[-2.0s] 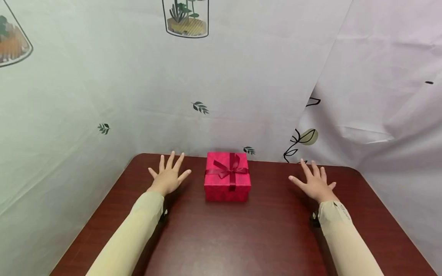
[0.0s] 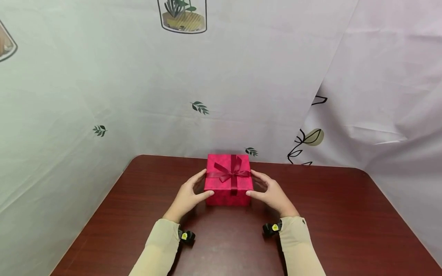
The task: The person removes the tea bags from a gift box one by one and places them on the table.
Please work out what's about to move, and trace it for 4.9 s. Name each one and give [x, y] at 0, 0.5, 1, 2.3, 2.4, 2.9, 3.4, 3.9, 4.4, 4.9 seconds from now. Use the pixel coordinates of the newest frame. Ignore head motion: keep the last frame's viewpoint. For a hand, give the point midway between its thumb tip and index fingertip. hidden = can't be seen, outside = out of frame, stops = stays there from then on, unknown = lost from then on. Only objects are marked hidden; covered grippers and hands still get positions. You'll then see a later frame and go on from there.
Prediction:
red gift box lid with bow: [229, 173] [229, 173] [229, 170] [210, 163] [206, 163] [190, 168] [173, 171] [173, 179] [176, 183] [175, 184]
left hand: [206, 182] [206, 181] [206, 178] [181, 163] [177, 163] [161, 163] [142, 166] [145, 177] [149, 182] [149, 183]
right hand: [246, 183] [246, 181] [246, 179] [230, 173] [227, 175] [209, 183] [187, 184] [185, 189] stops

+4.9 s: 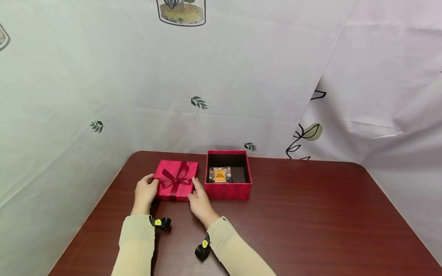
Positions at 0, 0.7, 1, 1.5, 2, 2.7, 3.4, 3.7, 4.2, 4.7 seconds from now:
tea bag with orange label: [220, 175] [220, 175] [220, 175] [220, 175] [220, 175] [217, 177] [215, 176] [214, 176] [215, 174] [227, 165]
left hand: [148, 179] [157, 165] [167, 160] [202, 172] [207, 179] [207, 179] unknown
right hand: [186, 187] [187, 188] [204, 178] [230, 160] [227, 159] [224, 167] [223, 166] [219, 169] [220, 167] [233, 159]

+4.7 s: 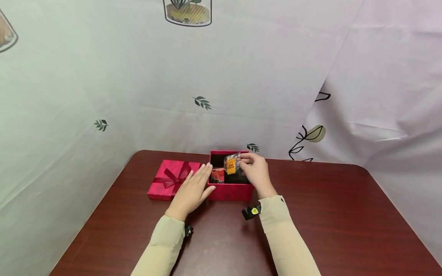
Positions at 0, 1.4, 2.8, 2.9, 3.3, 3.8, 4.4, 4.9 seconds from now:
tea bag with orange label: [231, 166] [268, 169] [260, 181] stops
right hand: [236, 160] [278, 165] [268, 174] [269, 173] [265, 164] [241, 164] [229, 163] [226, 170]

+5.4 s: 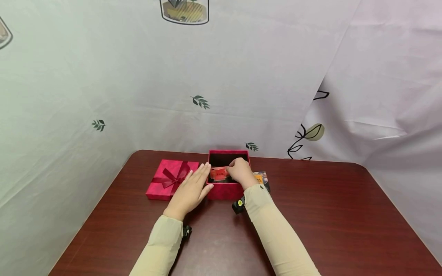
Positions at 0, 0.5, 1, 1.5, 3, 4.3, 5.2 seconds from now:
red and black tea bag: [220, 175] [220, 174] [219, 175] [220, 172] [225, 163] [271, 161] [281, 176]
right hand: [224, 169] [224, 169] [224, 168] [223, 168] [229, 161] [283, 161] [292, 176]

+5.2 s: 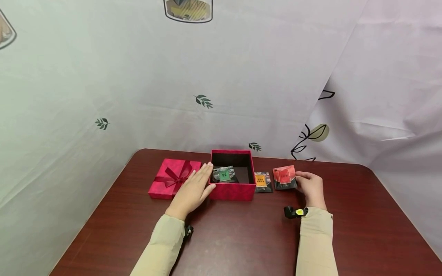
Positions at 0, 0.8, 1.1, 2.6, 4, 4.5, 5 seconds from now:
right hand: [296, 177] [295, 181] [294, 174] [232, 163] [227, 170] stops

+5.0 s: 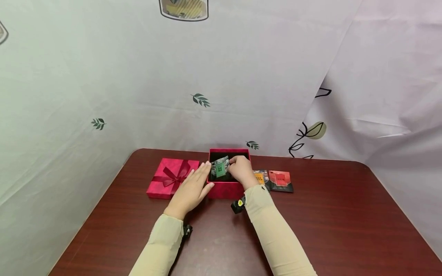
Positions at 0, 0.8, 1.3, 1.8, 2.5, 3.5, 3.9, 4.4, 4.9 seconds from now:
tea bag with green label: [220, 168] [223, 161] [240, 157] [260, 154] [289, 158] [304, 178] [304, 181] stops
right hand: [225, 165] [227, 160] [249, 156] [273, 155] [304, 156] [317, 178] [318, 182] [321, 182] [310, 169]

